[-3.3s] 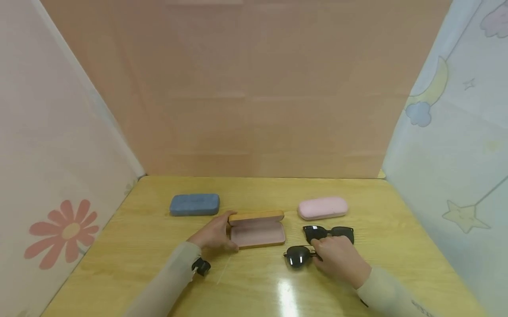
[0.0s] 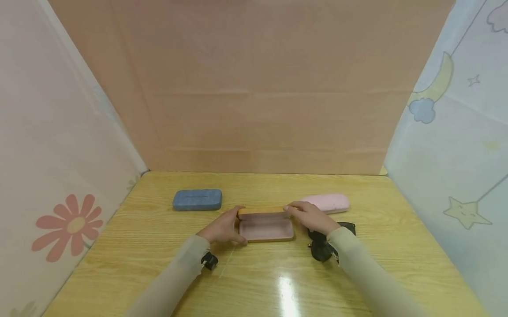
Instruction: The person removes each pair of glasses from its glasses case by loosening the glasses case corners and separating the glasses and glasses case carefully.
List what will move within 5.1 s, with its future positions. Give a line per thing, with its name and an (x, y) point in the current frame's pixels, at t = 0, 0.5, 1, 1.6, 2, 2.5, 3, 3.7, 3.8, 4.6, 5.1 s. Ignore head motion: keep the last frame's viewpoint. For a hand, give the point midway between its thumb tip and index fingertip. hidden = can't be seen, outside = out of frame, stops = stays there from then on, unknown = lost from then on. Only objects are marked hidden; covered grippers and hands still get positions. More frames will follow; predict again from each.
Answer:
orange glasses case: (266, 225) (265, 225) (265, 226) (265, 226) (265, 226) (264, 225) (263, 222) (256, 206) (256, 204) (252, 196) (252, 197)
left hand: (250, 225) (249, 217) (249, 221) (247, 222) (246, 223) (247, 227) (246, 225) (239, 216) (238, 216) (235, 209) (233, 209)
right hand: (288, 210) (287, 213) (287, 216) (287, 221) (286, 223) (286, 228) (284, 228) (275, 211) (274, 209) (270, 200) (311, 199)

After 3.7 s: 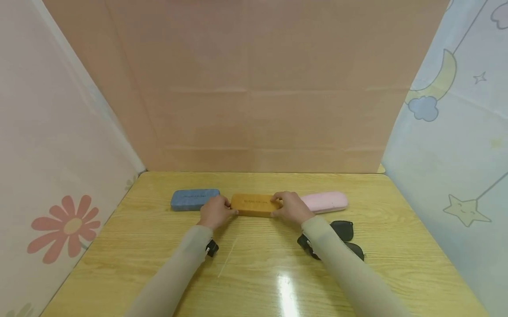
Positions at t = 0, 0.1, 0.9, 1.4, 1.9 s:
orange glasses case: (255, 205) (254, 204) (251, 196) stops
right hand: (274, 211) (273, 208) (269, 199) (309, 198) (331, 204)

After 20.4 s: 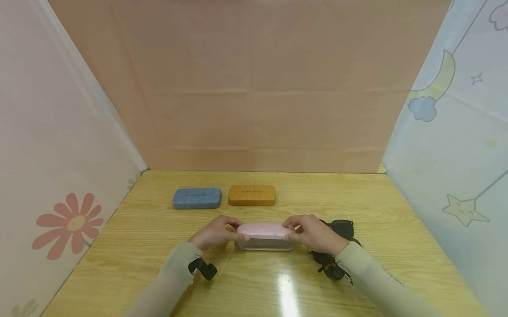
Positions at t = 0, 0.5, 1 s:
left hand: (250, 235) (251, 239) (252, 247)
right hand: (287, 236) (287, 243) (278, 247)

